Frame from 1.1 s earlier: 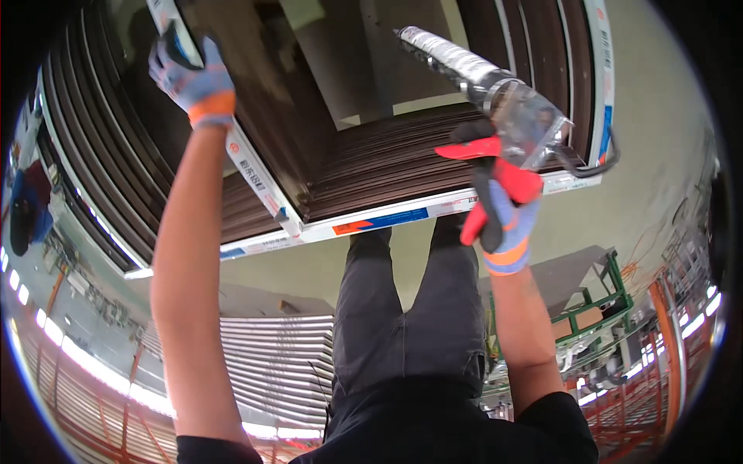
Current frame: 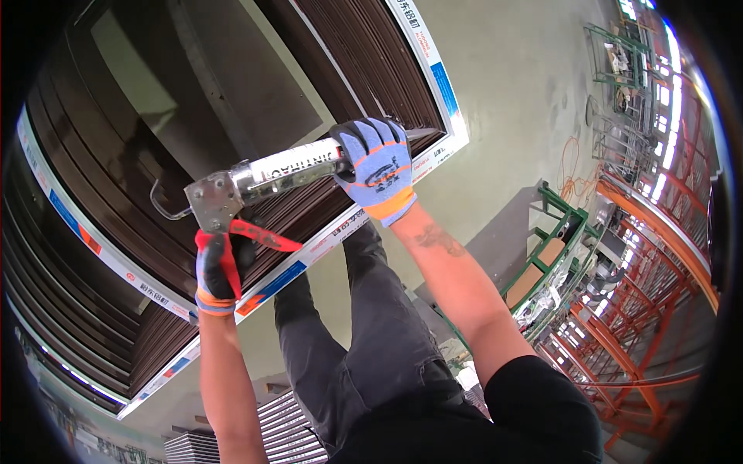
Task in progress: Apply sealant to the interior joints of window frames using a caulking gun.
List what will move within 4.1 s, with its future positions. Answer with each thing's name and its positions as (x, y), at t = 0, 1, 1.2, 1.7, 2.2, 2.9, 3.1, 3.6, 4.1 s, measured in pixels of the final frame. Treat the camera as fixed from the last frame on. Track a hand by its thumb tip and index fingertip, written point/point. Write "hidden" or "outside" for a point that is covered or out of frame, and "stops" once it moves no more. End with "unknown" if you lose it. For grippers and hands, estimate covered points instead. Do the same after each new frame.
metal caulking gun with red handle: (258, 180) (267, 157) (265, 159) (262, 163) (260, 149) (250, 185) (258, 175) (273, 154) (269, 156)
left hand: (219, 240)/(236, 214) (244, 228)/(256, 201) (244, 233)/(254, 207) (245, 239)/(254, 212) (231, 224)/(244, 200) (237, 250)/(249, 210) (239, 237)/(251, 199) (242, 206)/(261, 184) (246, 203)/(255, 192)
right hand: (337, 169)/(337, 133) (347, 154)/(355, 119) (344, 156)/(352, 119) (344, 154)/(350, 118) (340, 159)/(347, 117) (326, 174)/(314, 136) (334, 173)/(326, 133) (342, 162)/(343, 122) (341, 161)/(340, 121)

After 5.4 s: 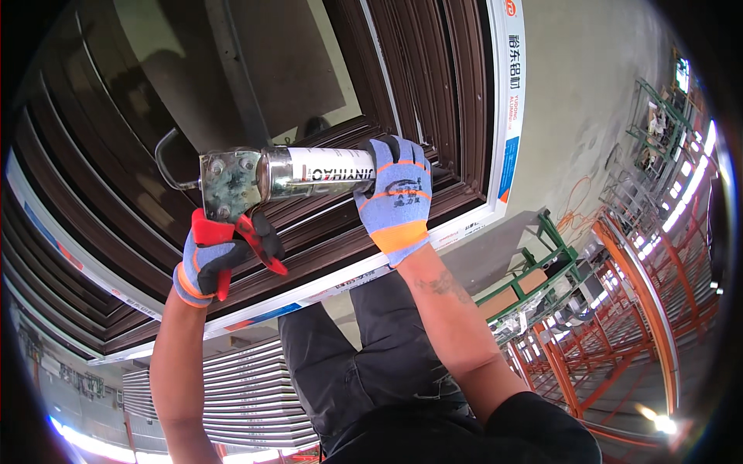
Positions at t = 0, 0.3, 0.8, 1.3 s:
metal caulking gun with red handle: (281, 173) (293, 155) (387, 101) (255, 459)
left hand: (246, 250)/(262, 228) (248, 241)/(258, 223) (323, 130)/(262, 128) outside/(284, 449)
right hand: (361, 188)/(373, 140) (366, 177)/(383, 133) (329, 171)/(379, 124) (343, 346)/(313, 317)

